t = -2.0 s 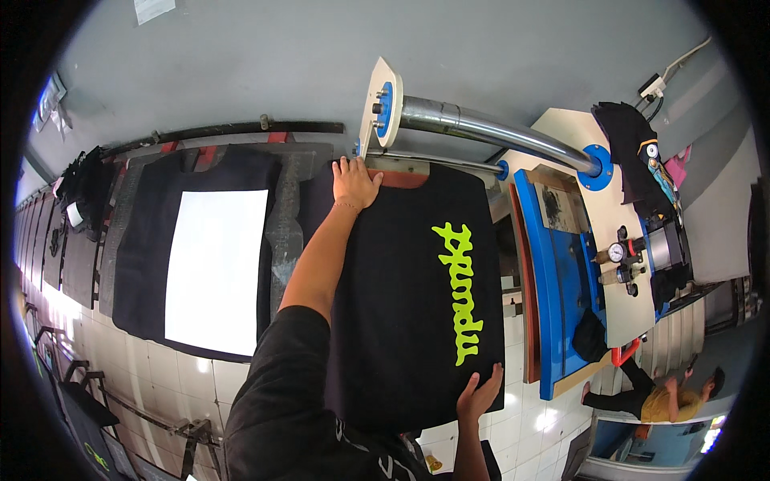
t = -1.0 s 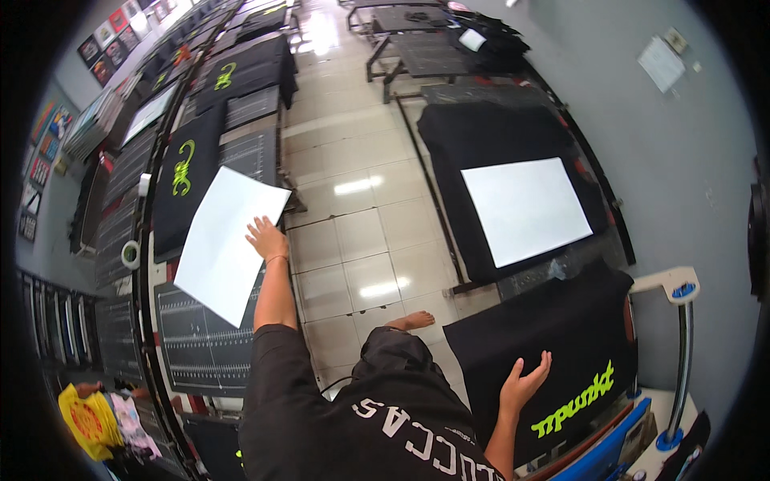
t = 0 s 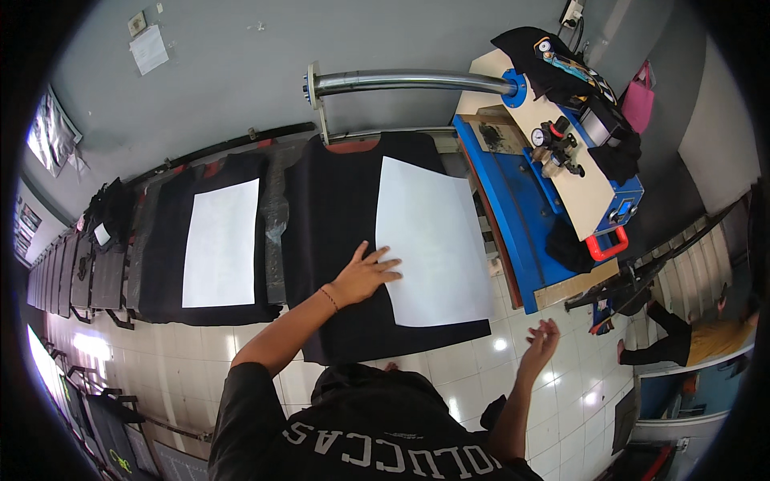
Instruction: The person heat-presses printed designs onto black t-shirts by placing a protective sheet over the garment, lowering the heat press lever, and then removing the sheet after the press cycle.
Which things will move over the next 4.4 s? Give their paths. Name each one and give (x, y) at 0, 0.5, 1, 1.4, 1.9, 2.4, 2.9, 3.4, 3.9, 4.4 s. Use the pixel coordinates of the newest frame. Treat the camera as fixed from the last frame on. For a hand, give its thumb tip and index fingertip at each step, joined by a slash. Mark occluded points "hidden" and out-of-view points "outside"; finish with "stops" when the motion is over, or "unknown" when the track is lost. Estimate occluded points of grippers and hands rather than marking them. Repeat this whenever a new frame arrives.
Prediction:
white protective sheet: (431, 247) (414, 237) (416, 232) (447, 239) (447, 239) hidden hidden hidden hidden hidden
white protective sheet: (221, 245) (221, 245) (221, 245) (221, 245) (221, 245) (221, 245) (346, 226) (361, 195) (291, 136) (330, 128)
blue and cream heat press head with red handle: (547, 186) (551, 179) (554, 182) (548, 194) (550, 204) (548, 191) (547, 178) stops
left hand: (377, 280)/(400, 277) (358, 268)/(371, 252) (368, 266)/(375, 252) (393, 276)/(402, 254) (376, 316)/(375, 285) (355, 313)/(345, 300) (296, 296)/(288, 299) (322, 284)/(321, 285) (341, 280)/(319, 260) (354, 235)/(340, 211)
right hand: (543, 327)/(549, 318) (601, 247)/(610, 240) (577, 243)/(592, 241) (576, 262)/(592, 256) (629, 260)/(643, 236) (622, 249)/(634, 225) (622, 245)/(633, 223) (376, 290)/(375, 274) (363, 229)/(371, 230) (379, 103)/(386, 103)

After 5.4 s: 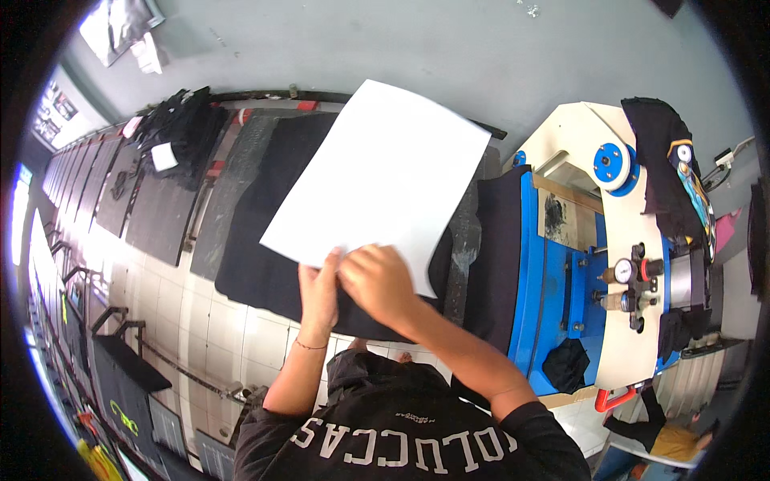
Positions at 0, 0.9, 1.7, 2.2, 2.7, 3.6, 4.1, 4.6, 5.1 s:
white protective sheet: (377, 186) outside hidden hidden hidden hidden hidden hidden hidden
left hand: (335, 250)/(336, 244) outside (343, 293)/(328, 270) (345, 222)/(335, 200) (307, 157)/(294, 145) (387, 313)/(366, 292) (425, 358)/(425, 339) (438, 364)/(438, 363) (432, 366)/(433, 368)
right hand: (345, 278)/(349, 273) (321, 331)/(324, 323) (454, 152)/(459, 156) (400, 173)/(406, 154) (407, 194)/(425, 176) (623, 422)/(617, 405) (620, 398)/(608, 393) stops

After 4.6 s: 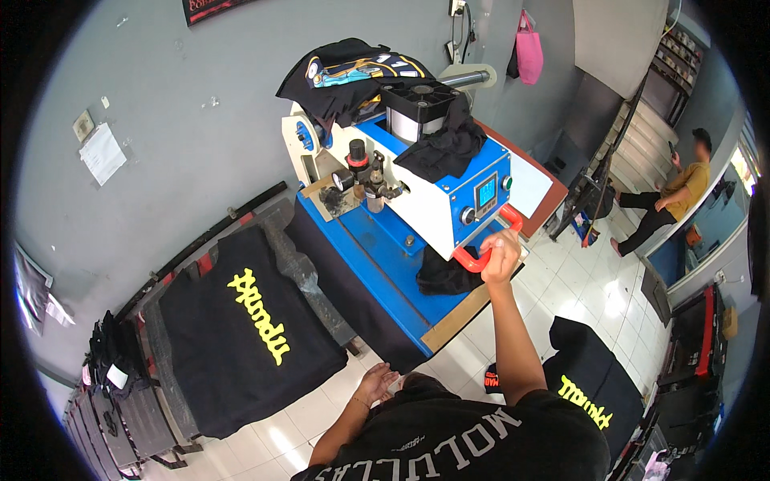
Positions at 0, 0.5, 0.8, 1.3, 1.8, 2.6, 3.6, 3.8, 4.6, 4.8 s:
black t-shirt with neon lettering: (349, 289) (349, 289) (349, 289) (355, 298) (352, 301) (371, 278) (407, 261) (406, 254) (231, 243) (230, 298)
blue and cream heat press head with red handle: (397, 210) (397, 210) (397, 210) (397, 210) (396, 211) (440, 175) (500, 139) stops
left hand: (385, 365)/(386, 364) (374, 370)/(377, 370) (375, 371)/(380, 371) (375, 371)/(381, 370) (374, 375)/(379, 374) (372, 378)/(378, 379) (352, 383)/(357, 380) (352, 370)/(357, 362) (78, 356)/(80, 338) (80, 311)/(84, 307)
right hand: (500, 238)/(486, 249) (498, 236)/(486, 247) (498, 237)/(486, 247) (498, 235)/(486, 246) (498, 239)/(487, 248) (534, 200)/(528, 213) (542, 174)/(548, 162) (511, 246)/(511, 251) (397, 37)/(382, 40) (265, 100)/(269, 105)

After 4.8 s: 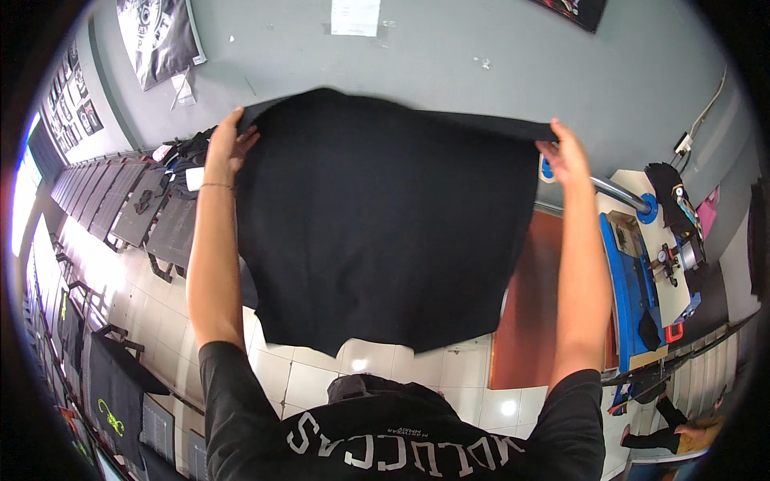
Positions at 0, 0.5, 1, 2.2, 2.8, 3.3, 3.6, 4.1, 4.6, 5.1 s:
black t-shirt with neon lettering: (391, 222) (334, 160) (302, 253) (515, 272) stops
white protective sheet: hidden hidden (373, 253) (535, 328) stops
left hand: (238, 105)/(243, 107) (172, 154)/(183, 150) (234, 295)/(238, 302) (509, 404)/(511, 403) (486, 480)/(493, 477) outside outside outside outside outside
right hand: (559, 119)/(554, 122) (556, 172)/(548, 165) (428, 346)/(428, 357) outside outside outside outside outside outside outside

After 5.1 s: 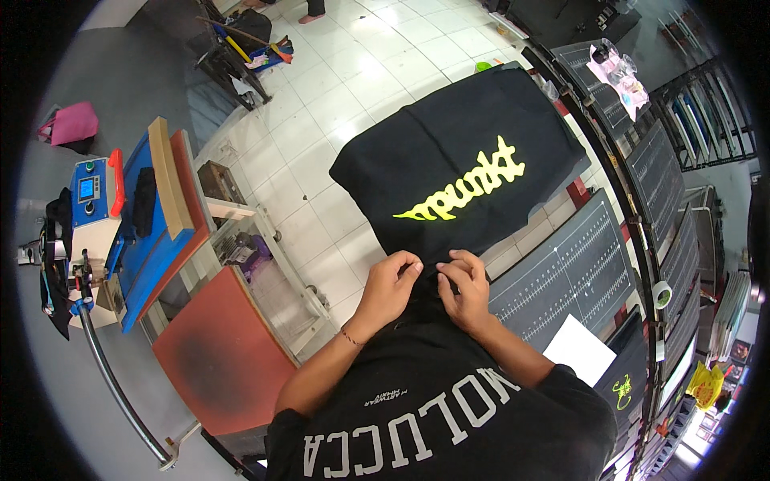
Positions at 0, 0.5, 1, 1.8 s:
black t-shirt with neon lettering: (457, 168) (455, 174) (432, 179) (143, 391)
left hand: (418, 265)/(417, 269) (413, 238)/(410, 243) (389, 267)/(364, 233) outside
right hand: (441, 278)/(440, 262) (442, 289)/(444, 278) (390, 254)/(389, 264) unknown

